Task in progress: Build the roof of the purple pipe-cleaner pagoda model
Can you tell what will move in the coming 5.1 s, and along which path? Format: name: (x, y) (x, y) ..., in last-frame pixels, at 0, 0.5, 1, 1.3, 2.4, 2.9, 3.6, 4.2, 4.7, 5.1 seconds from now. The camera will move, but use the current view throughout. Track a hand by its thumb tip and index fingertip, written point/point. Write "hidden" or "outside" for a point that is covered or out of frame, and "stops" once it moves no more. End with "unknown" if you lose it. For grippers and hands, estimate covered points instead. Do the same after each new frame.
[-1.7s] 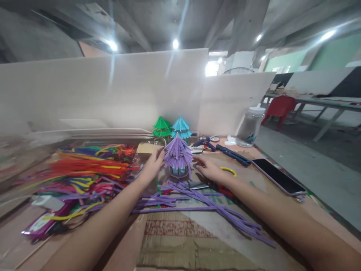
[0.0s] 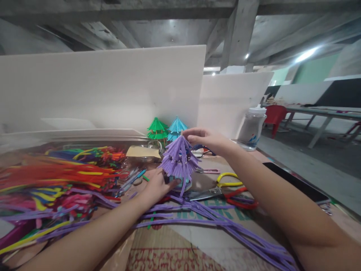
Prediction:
right hand: (186, 138)/(180, 136) (185, 139)/(180, 140) (184, 138)/(182, 139) (184, 138)/(184, 141) (182, 154)/(191, 156) (183, 154)/(192, 158) (186, 151)/(192, 158) (185, 156)/(193, 157) (188, 154)/(195, 160) (188, 153)/(193, 160)

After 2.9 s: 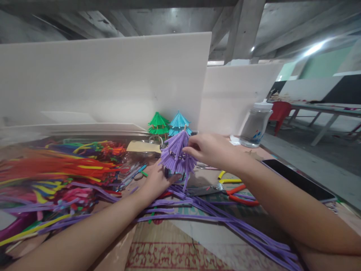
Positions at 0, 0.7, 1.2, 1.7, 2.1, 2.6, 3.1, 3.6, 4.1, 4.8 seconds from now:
right hand: (185, 149)/(194, 153) (187, 146)/(194, 153) (187, 151)/(195, 152) (190, 149)/(197, 155) (190, 148)/(195, 155) (195, 141)/(196, 147) (192, 142)/(194, 150) (185, 150)/(192, 154) (182, 150)/(192, 154) (192, 151)/(194, 159)

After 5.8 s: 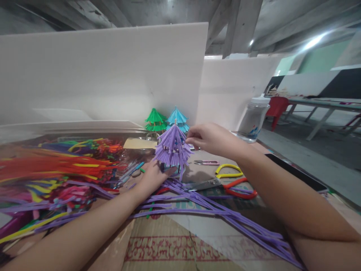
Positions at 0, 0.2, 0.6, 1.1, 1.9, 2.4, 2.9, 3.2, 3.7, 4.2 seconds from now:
right hand: (188, 140)/(192, 146) (188, 138)/(191, 145) (187, 141)/(189, 147) (190, 139)/(185, 143) (181, 142)/(190, 147) (183, 129)/(179, 126) (181, 133)/(180, 135) (184, 126)/(180, 132) (193, 112)/(189, 121) (191, 120)/(192, 128)

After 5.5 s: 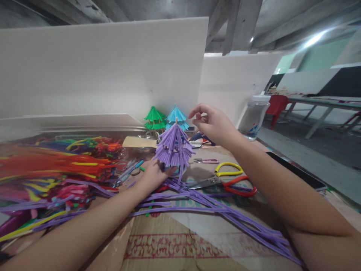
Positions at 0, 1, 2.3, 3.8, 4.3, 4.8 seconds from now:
purple pipe-cleaner pagoda: (174, 148) (175, 150) (176, 151) (178, 153) stops
small pink thread snips: (206, 160) (206, 160) (206, 160) (192, 124) (191, 129) (190, 133)
left hand: (176, 165)/(173, 155) (176, 166)/(175, 154) (176, 167)/(175, 153) (176, 168)/(178, 160) stops
right hand: (200, 125)/(189, 119) (183, 128)/(178, 127) (182, 122)/(178, 129) (193, 127)/(190, 123) (192, 134)/(191, 129) (191, 135)/(189, 131)

